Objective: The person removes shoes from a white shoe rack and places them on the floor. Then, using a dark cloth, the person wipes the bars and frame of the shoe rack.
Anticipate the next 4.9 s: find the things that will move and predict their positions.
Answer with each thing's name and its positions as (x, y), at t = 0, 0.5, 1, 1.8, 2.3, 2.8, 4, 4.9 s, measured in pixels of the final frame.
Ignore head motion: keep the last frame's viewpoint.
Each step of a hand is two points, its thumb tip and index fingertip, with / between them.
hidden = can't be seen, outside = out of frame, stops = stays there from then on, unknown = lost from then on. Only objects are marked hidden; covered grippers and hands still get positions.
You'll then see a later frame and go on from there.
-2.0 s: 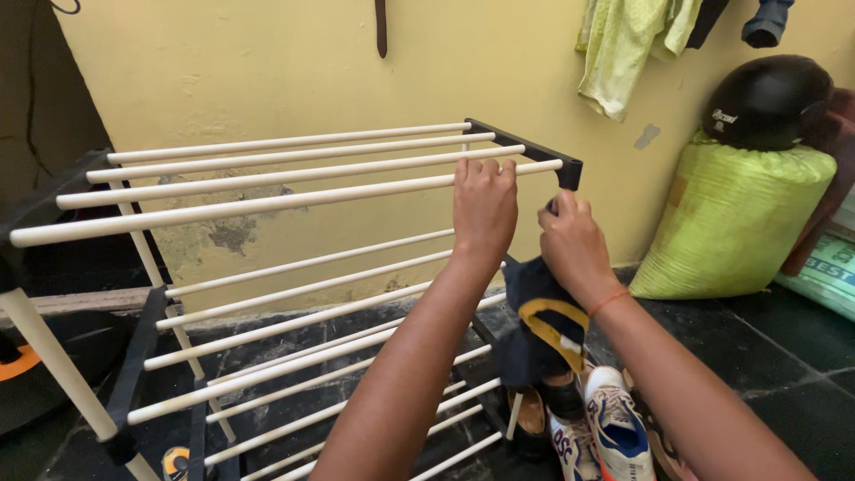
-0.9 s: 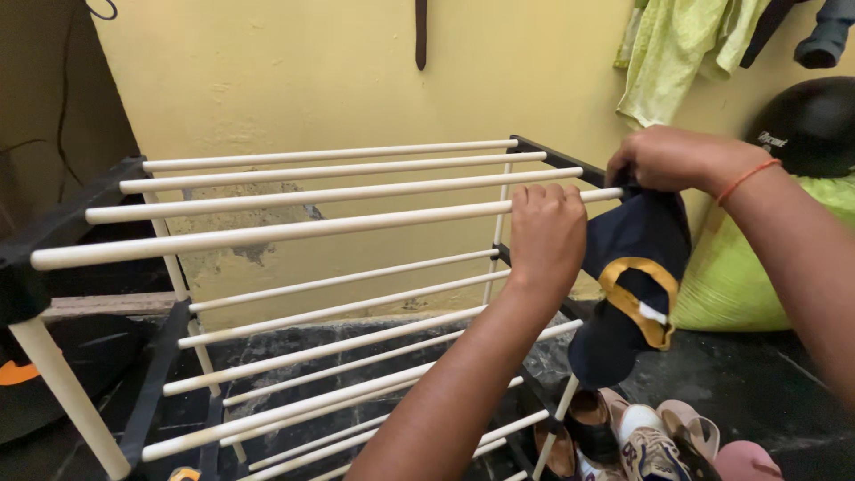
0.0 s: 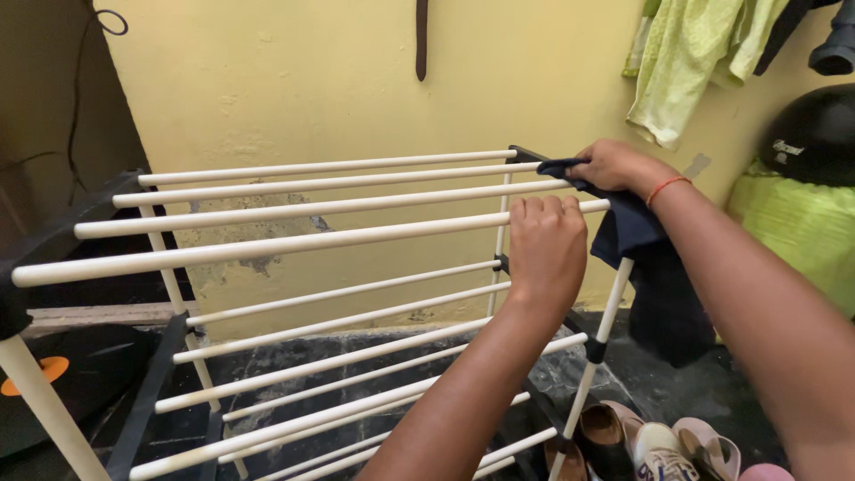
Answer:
white shoe rack with black side brackets: (361, 341) (354, 343) (371, 342) (375, 353) (384, 359) (359, 349) (348, 370) (354, 361)
dark navy cloth with yellow trim: (648, 261) (636, 269) (615, 330) (596, 397) (608, 434) (545, 466) (513, 471) outside
left hand: (565, 221)/(564, 211) (558, 219)/(559, 211) (543, 302)/(561, 262) (480, 362)/(480, 355) (470, 354)/(478, 352) (411, 341)/(432, 319) (425, 373)/(432, 365) (407, 391)/(441, 375)
right hand: (571, 174)/(576, 171) (569, 173)/(581, 180) (655, 266)/(642, 269) (593, 330)/(593, 322) (614, 360)/(615, 354) (559, 390)/(566, 379) (536, 367)/(543, 351) (460, 453)/(422, 433)

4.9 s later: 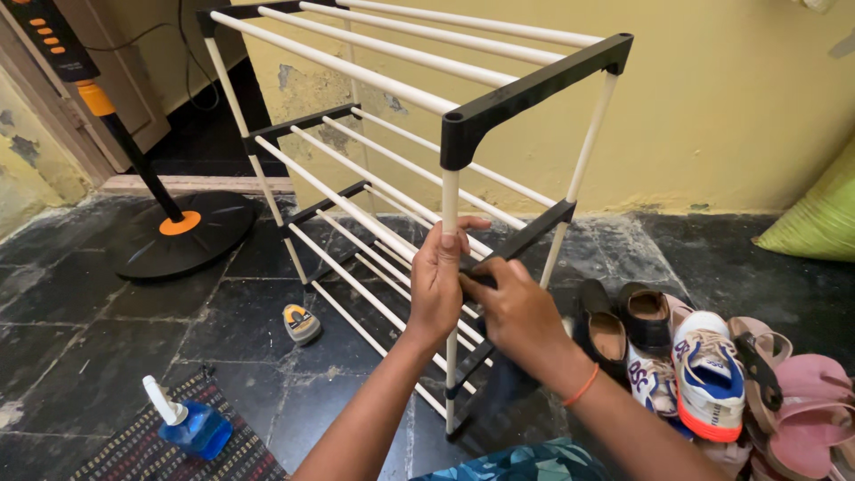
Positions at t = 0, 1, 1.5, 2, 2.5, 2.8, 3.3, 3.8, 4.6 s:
dark navy cloth with yellow trim: (497, 374) (593, 315) (566, 273) (563, 282) (575, 280) (567, 278) (510, 347) (485, 249) (516, 249)
left hand: (449, 230)/(481, 227) (471, 296)/(451, 275) (472, 302)/(456, 277) (470, 304)/(456, 278) (469, 303)/(455, 277) (467, 304)/(453, 277) (465, 303)/(451, 275) (472, 231)/(463, 194) (462, 227)/(452, 196)
right hand: (494, 299)/(463, 280) (526, 267)/(508, 240) (578, 225)/(562, 202) (575, 224)/(556, 202) (592, 219)/(574, 198) (596, 215)/(595, 205) (528, 267)/(510, 241) (507, 180)/(499, 139) (524, 136)/(505, 88)

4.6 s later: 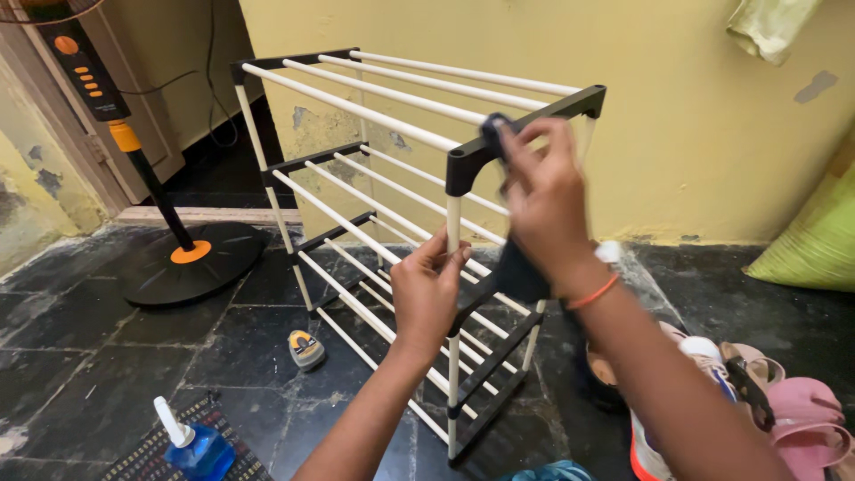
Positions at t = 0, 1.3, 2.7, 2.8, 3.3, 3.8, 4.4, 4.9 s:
white shoe rack with black side brackets: (412, 238) (427, 231) (407, 227) (407, 230) (425, 232) (461, 239) (465, 228) (469, 244)
dark navy cloth with yellow trim: (514, 267) (582, 221) (535, 239) (535, 240) (538, 260) (562, 286) (546, 311) (495, 344)
left hand: (465, 249)/(457, 222) (516, 172)/(498, 131) (469, 231)/(438, 189) (451, 250)/(406, 212) (432, 260)/(407, 215) (411, 256)/(384, 217) (465, 300)/(445, 257) (454, 331)/(449, 282)
right hand: (519, 170)/(502, 129) (605, 113)/(588, 90) (557, 166)/(563, 165) (554, 180)/(561, 180) (560, 195)/(566, 197) (588, 218)/(595, 221) (586, 255)/(591, 260) (515, 292)/(519, 279)

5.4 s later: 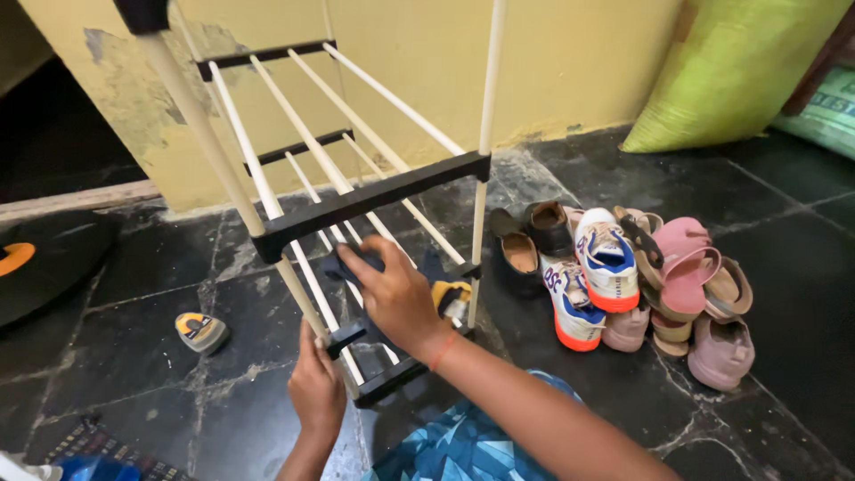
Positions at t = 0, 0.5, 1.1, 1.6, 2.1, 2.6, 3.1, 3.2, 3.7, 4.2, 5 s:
white shoe rack with black side brackets: (341, 140) (336, 147) (349, 190) (357, 216) (361, 227) (357, 214) (354, 192) (356, 188) (364, 184) (362, 188) (369, 191)
dark navy cloth with yellow trim: (434, 287) (374, 303) (433, 330) (359, 398) (414, 358) (401, 359) (420, 343) (440, 332) (440, 341) (481, 330) (482, 324)
left hand: (319, 339)/(302, 316) (321, 324)/(312, 311) (322, 317)/(313, 307) (323, 328)/(312, 306) (328, 329)/(316, 309) (326, 334)/(305, 309) (376, 335)/(364, 295) (380, 336)/(370, 294) (393, 328)/(388, 289) (392, 332)/(386, 289) (459, 292)/(452, 257)
right hand: (371, 282)/(345, 248) (371, 315)/(366, 291) (441, 284)/(420, 263) (344, 329)/(331, 309) (341, 322)/(331, 315) (378, 299)/(368, 290) (404, 294)/(392, 280) (427, 280)/(416, 269) (434, 288)/(418, 271) (488, 283)/(482, 263) (482, 285)/(478, 273)

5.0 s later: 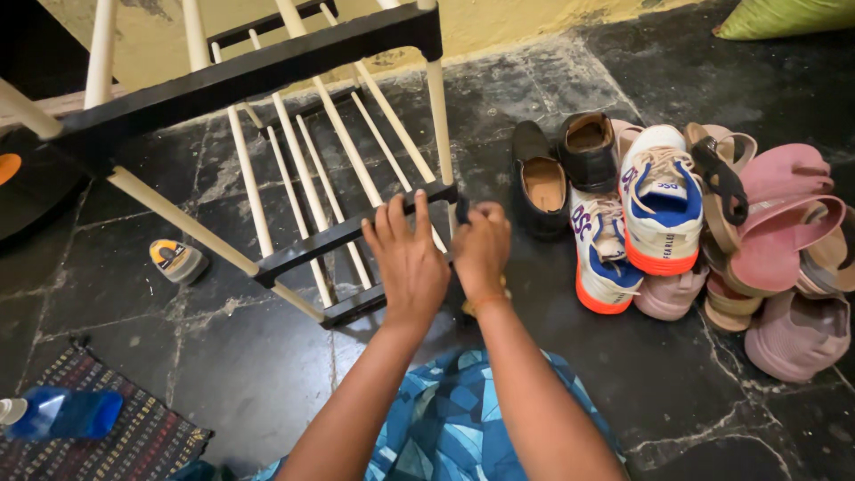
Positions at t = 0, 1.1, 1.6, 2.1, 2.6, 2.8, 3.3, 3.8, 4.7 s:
white shoe rack with black side brackets: (294, 100) (308, 107) (314, 131) (330, 140) (337, 149) (334, 146) (349, 143) (356, 139) (348, 158)
dark navy cloth with yellow trim: (461, 274) (447, 288) (434, 311) (414, 310) (406, 313) (432, 314) (412, 313) (423, 323) (418, 324)
left hand: (425, 238)/(415, 193) (395, 250)/(404, 209) (321, 335)/(307, 307) (333, 326)/(312, 310) (325, 332)/(321, 312) (324, 336)/(317, 311) (320, 330)/(319, 312) (324, 325)/(324, 311) (330, 326)/(317, 305)
right hand: (465, 226)/(462, 209) (468, 228)/(473, 212) (438, 257)/(440, 254) (352, 322)/(352, 311) (347, 322)/(344, 308) (362, 294)/(373, 286) (357, 328)/(344, 320) (360, 309)/(359, 301) (348, 310)/(348, 296)

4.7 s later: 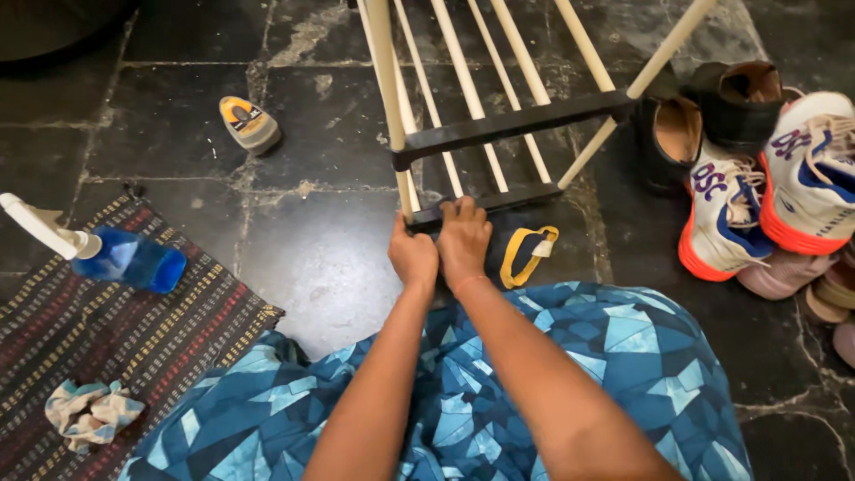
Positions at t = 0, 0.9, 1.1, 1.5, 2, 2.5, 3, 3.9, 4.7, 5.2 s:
white shoe rack with black side brackets: (481, 53) (483, 67) (486, 64) (501, 56) (489, 61) (482, 59) (487, 62) (486, 44) stops
dark navy cloth with yellow trim: (510, 251) (573, 256) (524, 240) (586, 257) (585, 261) (569, 268) (458, 274) (474, 253) (399, 218) (412, 233)
left hand: (414, 235)/(400, 211) (451, 249)/(433, 213) (446, 253)/(432, 213) (450, 262)/(432, 216) (450, 259)/(430, 216) (445, 254)/(427, 216) (427, 240)/(425, 210) (375, 240)/(358, 239) (361, 214)/(369, 216) (380, 204)/(378, 217)
right hand: (439, 222)/(439, 208) (532, 209)/(534, 192) (458, 233)/(449, 215) (549, 204)/(547, 185) (572, 215)/(580, 201) (561, 220)/(561, 214) (468, 240)/(470, 236) (437, 253)/(416, 240) (399, 193)/(410, 182) (431, 224)/(430, 194)

